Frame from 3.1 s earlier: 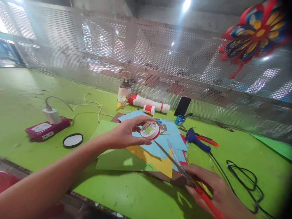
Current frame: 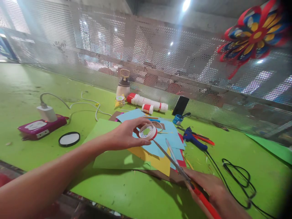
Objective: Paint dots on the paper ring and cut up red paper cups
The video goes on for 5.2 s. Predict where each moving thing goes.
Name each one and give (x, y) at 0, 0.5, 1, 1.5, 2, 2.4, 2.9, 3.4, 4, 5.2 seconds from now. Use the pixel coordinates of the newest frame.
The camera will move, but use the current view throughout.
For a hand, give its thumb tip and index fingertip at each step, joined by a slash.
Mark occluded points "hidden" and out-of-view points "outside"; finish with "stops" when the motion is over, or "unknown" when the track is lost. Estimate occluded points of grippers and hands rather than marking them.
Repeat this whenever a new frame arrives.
red and white paper cup ring: (148, 132) (149, 131) (148, 131) (149, 131) (148, 131) (144, 127) (146, 129) (148, 132) (148, 135) (149, 136)
large scissors with red and yellow handles: (187, 178) (184, 171) (186, 171) (186, 172) (185, 174) (185, 175) (187, 172) (188, 173) (187, 174) (188, 177)
left hand: (151, 143)/(153, 126) (152, 142)/(155, 122) (152, 143)/(156, 123) (148, 143)/(156, 122) (149, 140)/(156, 124) (146, 136)/(153, 120) (150, 138)/(156, 123) (147, 141)/(160, 126) (143, 145)/(161, 129) (144, 147)/(160, 132)
right hand: (189, 189)/(176, 171) (187, 178)/(176, 167) (186, 177)/(176, 167) (186, 179)/(175, 169) (184, 175)/(176, 172) (184, 186)/(173, 174) (186, 177)/(176, 167) (188, 180)/(176, 169) (188, 182)/(176, 171) (189, 183)/(178, 177)

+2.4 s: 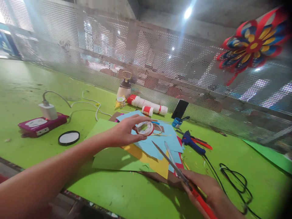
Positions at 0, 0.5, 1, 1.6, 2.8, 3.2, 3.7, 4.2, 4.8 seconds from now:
red and white paper cup ring: (145, 128) (146, 130) (148, 133) (148, 137) (149, 138) (149, 138) (149, 138) (147, 142) (149, 144)
large scissors with red and yellow handles: (183, 178) (185, 175) (185, 176) (185, 177) (186, 180) (186, 180) (188, 181) (187, 182) (191, 185)
left hand: (146, 137)/(153, 122) (150, 139)/(156, 125) (146, 142)/(160, 128) (143, 146)/(161, 131) (144, 148)/(160, 134) (145, 148)/(160, 134) (147, 148)/(160, 134) (147, 152)/(154, 139) (148, 155)/(157, 140)
right hand: (181, 189)/(171, 177) (184, 180)/(175, 170) (186, 183)/(174, 171) (186, 185)/(174, 174) (187, 186)/(176, 180) (187, 185)/(176, 179) (188, 185)/(177, 181) (188, 190)/(175, 176) (189, 188)/(178, 189)

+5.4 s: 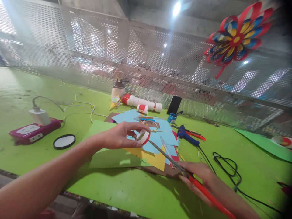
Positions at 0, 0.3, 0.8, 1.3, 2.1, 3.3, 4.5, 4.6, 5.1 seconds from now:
red and white paper cup ring: (143, 137) (142, 133) (145, 129) (146, 133) stops
large scissors with red and yellow handles: (183, 171) (188, 169) (178, 164) (177, 167) (177, 167) stops
left hand: (143, 145)/(150, 134) (141, 140)/(147, 129) (147, 140)/(150, 119) (150, 144)/(149, 127) stops
right hand: (180, 175)/(169, 170) (186, 172)/(175, 164) (175, 169)/(166, 158) (174, 174)/(166, 160) (179, 174)/(167, 157) (180, 177)/(168, 159) (181, 175)/(169, 159) (180, 176)/(169, 159) (175, 178)/(166, 159)

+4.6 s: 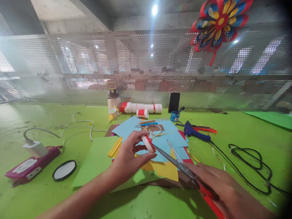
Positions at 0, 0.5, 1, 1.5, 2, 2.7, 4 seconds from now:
red and white paper cup ring: (148, 144) (149, 144) (148, 144) (148, 145) (157, 158) stops
large scissors with red and yellow handles: (193, 176) (193, 178) (192, 174) (199, 165) (195, 153) (176, 153) (177, 160)
left hand: (155, 154)/(150, 137) (156, 154)/(150, 136) (152, 152)/(152, 134) (153, 155)/(153, 133) (157, 166)/(163, 149) (159, 171)/(164, 155) (163, 168)/(161, 150)
right hand: (198, 185)/(181, 167) (193, 188)/(178, 167) (196, 185)/(181, 167) (198, 171)/(186, 161) (189, 166)/(179, 152) (172, 170)/(162, 147) (173, 169)/(169, 151)

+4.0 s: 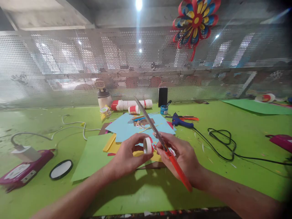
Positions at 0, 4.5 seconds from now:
red and white paper cup ring: (148, 146) (134, 141)
large scissors with red and yellow handles: (163, 144) (173, 160)
left hand: (152, 153)/(151, 139) (130, 135)/(140, 143)
right hand: (160, 152)/(155, 137) (184, 170)/(174, 174)

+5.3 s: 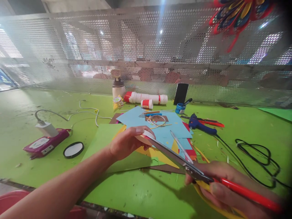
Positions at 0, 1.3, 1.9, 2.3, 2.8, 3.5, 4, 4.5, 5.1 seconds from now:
red and white paper cup ring: (147, 137) (146, 127) (144, 123) (145, 127) (143, 128) (145, 128) (146, 128) (145, 129) (148, 130)
large scissors with red and yellow handles: (192, 170) (197, 161) (186, 158) (185, 156) (183, 158) (187, 156) (185, 157) (184, 158) (185, 161)
left hand: (144, 130)/(153, 140) (147, 136)/(150, 120) (151, 132)/(146, 115) (152, 133)/(144, 122) (148, 134)/(142, 123) (151, 134)/(144, 123) (149, 135)/(144, 123) (149, 136)/(145, 124) (153, 138)/(150, 124)
right hand: (209, 186)/(188, 186) (205, 184)/(182, 167) (183, 171)/(181, 155) (182, 167)/(183, 153) (183, 167)/(182, 155) (185, 166)/(184, 152) (185, 166)/(184, 153) (186, 165)/(183, 154) (186, 170)/(182, 155)

